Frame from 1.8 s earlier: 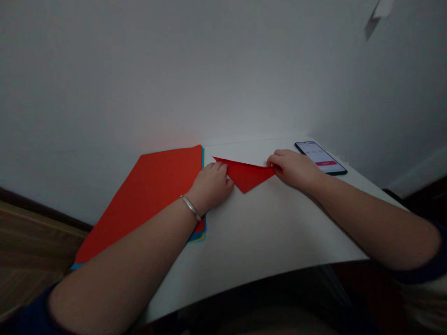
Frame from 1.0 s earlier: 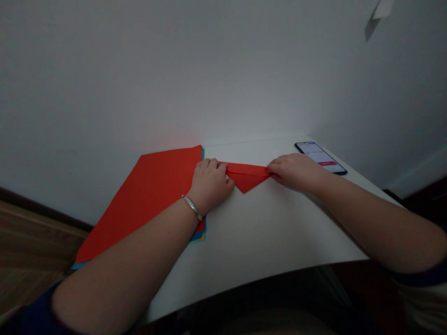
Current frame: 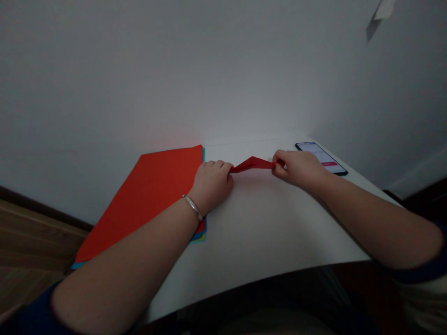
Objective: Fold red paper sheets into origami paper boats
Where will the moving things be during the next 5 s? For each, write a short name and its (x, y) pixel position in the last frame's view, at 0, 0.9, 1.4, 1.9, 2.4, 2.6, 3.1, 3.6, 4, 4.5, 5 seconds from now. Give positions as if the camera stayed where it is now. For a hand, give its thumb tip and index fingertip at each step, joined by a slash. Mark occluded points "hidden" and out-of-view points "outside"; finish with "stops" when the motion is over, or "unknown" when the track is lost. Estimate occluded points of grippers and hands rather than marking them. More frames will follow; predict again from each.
folded red origami paper: (251, 164) (248, 163) (253, 176) (256, 179) (248, 169) (245, 167) (243, 167) (239, 165) stops
left hand: (230, 176)/(229, 173) (229, 169)/(234, 163) (239, 180)/(246, 186) (247, 193)/(258, 188) (251, 194)/(255, 177) (253, 190)/(254, 172) (252, 191)/(251, 176) (249, 194)/(260, 183) (250, 194)/(262, 182) stops
right hand: (276, 166)/(276, 166) (276, 163)/(274, 146) (275, 165)/(271, 161) (265, 173)/(260, 163) (262, 186)/(256, 174) (263, 192)/(256, 179) (265, 182)/(257, 180) (266, 179)/(261, 180) (263, 183)/(261, 181) (266, 176)/(271, 180) (265, 177)/(272, 179)

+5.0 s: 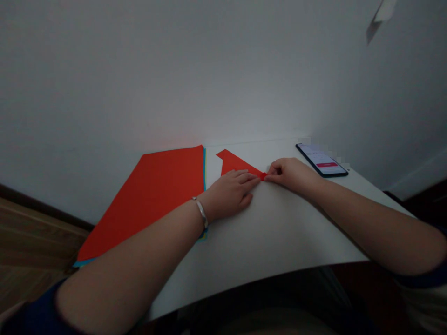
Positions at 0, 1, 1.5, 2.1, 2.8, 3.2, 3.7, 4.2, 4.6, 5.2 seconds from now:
folded red origami paper: (239, 166) (239, 166) (239, 165) (237, 166) (238, 165) (237, 164) (237, 164) (257, 192) (254, 175) (249, 170)
left hand: (252, 194)/(261, 181) (249, 194)/(259, 182) (250, 193)/(259, 181) (248, 193)/(257, 181) (250, 193)/(260, 180) (253, 192)/(262, 180) (250, 193)/(259, 185) (254, 194)/(258, 189) (251, 186)/(254, 184) (254, 192)/(254, 186)
right hand: (265, 178)/(272, 181) (271, 177)/(267, 178) (269, 180)/(265, 183) (282, 180)/(279, 185) (272, 180)/(269, 183) (269, 179)/(267, 181) (273, 172)/(269, 174) (266, 176)/(258, 164) (268, 174)/(269, 164) (270, 171)/(271, 168)

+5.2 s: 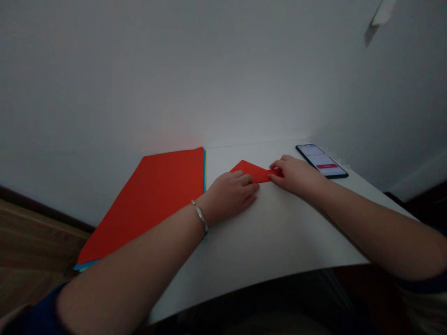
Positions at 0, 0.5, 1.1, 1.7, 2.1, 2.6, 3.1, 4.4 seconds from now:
folded red origami paper: (250, 173) (251, 174) (253, 174) (255, 176) (257, 175) (260, 170) (265, 170) (274, 164)
left hand: (255, 195)/(255, 189) (251, 188)/(249, 179) (256, 201)/(254, 179) (256, 202)/(254, 182) (253, 195)/(255, 182) (255, 193)/(256, 183) (253, 190)/(255, 189) (245, 188)/(250, 193)
right hand: (271, 174)/(272, 170) (267, 184)/(266, 185) (263, 189)/(258, 189) (256, 198)/(251, 186) (253, 191)/(252, 184) (257, 188)/(251, 187) (257, 186)/(257, 187) (259, 185)/(255, 188)

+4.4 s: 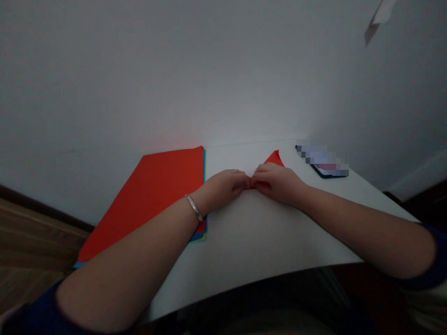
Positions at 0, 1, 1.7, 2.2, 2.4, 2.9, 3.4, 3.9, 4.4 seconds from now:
folded red origami paper: (271, 163) (268, 166) (262, 174) (261, 172) (263, 169) (263, 176) (258, 176) (256, 171) (257, 168)
left hand: (242, 187)/(247, 192) (243, 192)/(245, 192) (237, 192)/(239, 193) (244, 193)/(243, 193) (244, 193)/(243, 193) (243, 190)/(236, 193) (247, 191)/(245, 177) (248, 187)/(248, 171) (256, 186)/(256, 149)
right hand: (257, 184)/(252, 187) (260, 187)/(256, 191) (269, 186)/(266, 193) (268, 186)/(262, 191) (266, 189)/(255, 190) (275, 171)/(275, 175) (265, 174)/(269, 168) (260, 171)/(257, 151) (248, 173)/(250, 143)

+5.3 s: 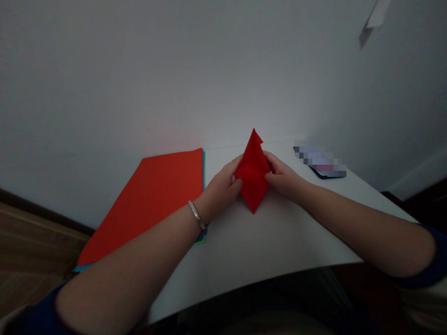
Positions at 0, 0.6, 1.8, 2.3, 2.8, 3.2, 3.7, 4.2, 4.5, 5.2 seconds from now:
folded red origami paper: (253, 173) (252, 173) (250, 180) (250, 181) (249, 182) stops
left hand: (243, 178)/(254, 154) (236, 174)/(243, 162) (230, 178)/(236, 168) (228, 180)/(235, 173) (238, 182)/(230, 180) (245, 190)/(242, 172) (246, 190)/(240, 170) (233, 186)/(236, 172) (230, 187)/(233, 174) (228, 184)/(238, 173)
right hand: (263, 180)/(249, 152) (267, 168)/(267, 167) (268, 178)/(263, 179) (266, 183)/(258, 187) (268, 187)/(254, 186) (258, 191)/(248, 186) (258, 188)/(248, 179) (265, 186)/(257, 186) (268, 186)/(260, 186) (266, 189)/(270, 187)

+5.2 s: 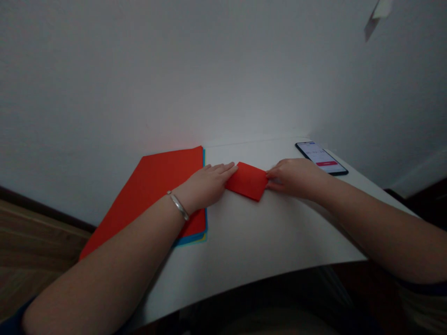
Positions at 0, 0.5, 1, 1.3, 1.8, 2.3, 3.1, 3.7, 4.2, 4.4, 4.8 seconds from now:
folded red origami paper: (247, 181) (248, 177) (248, 173) (249, 171) (249, 172) (250, 179) (250, 180) (252, 183) (258, 186) (257, 187) (255, 183)
left hand: (226, 180)/(237, 169) (248, 195)/(245, 174) (251, 193)/(250, 178) (252, 191)/(252, 179) (252, 193)/(250, 177) (244, 182)/(244, 185) (237, 178)/(232, 182) (235, 179)/(233, 185) (247, 188)/(243, 181) (246, 187)/(243, 182) (234, 179)/(238, 182)
right hand: (265, 185)/(269, 183) (262, 182)/(267, 182) (255, 190)/(253, 185) (255, 189)/(252, 189) (255, 188)/(253, 189) (259, 181)/(259, 180) (268, 174)/(266, 176) (261, 180)/(259, 179) (254, 182)/(256, 182) (255, 180)/(256, 182) (258, 179)/(253, 180)

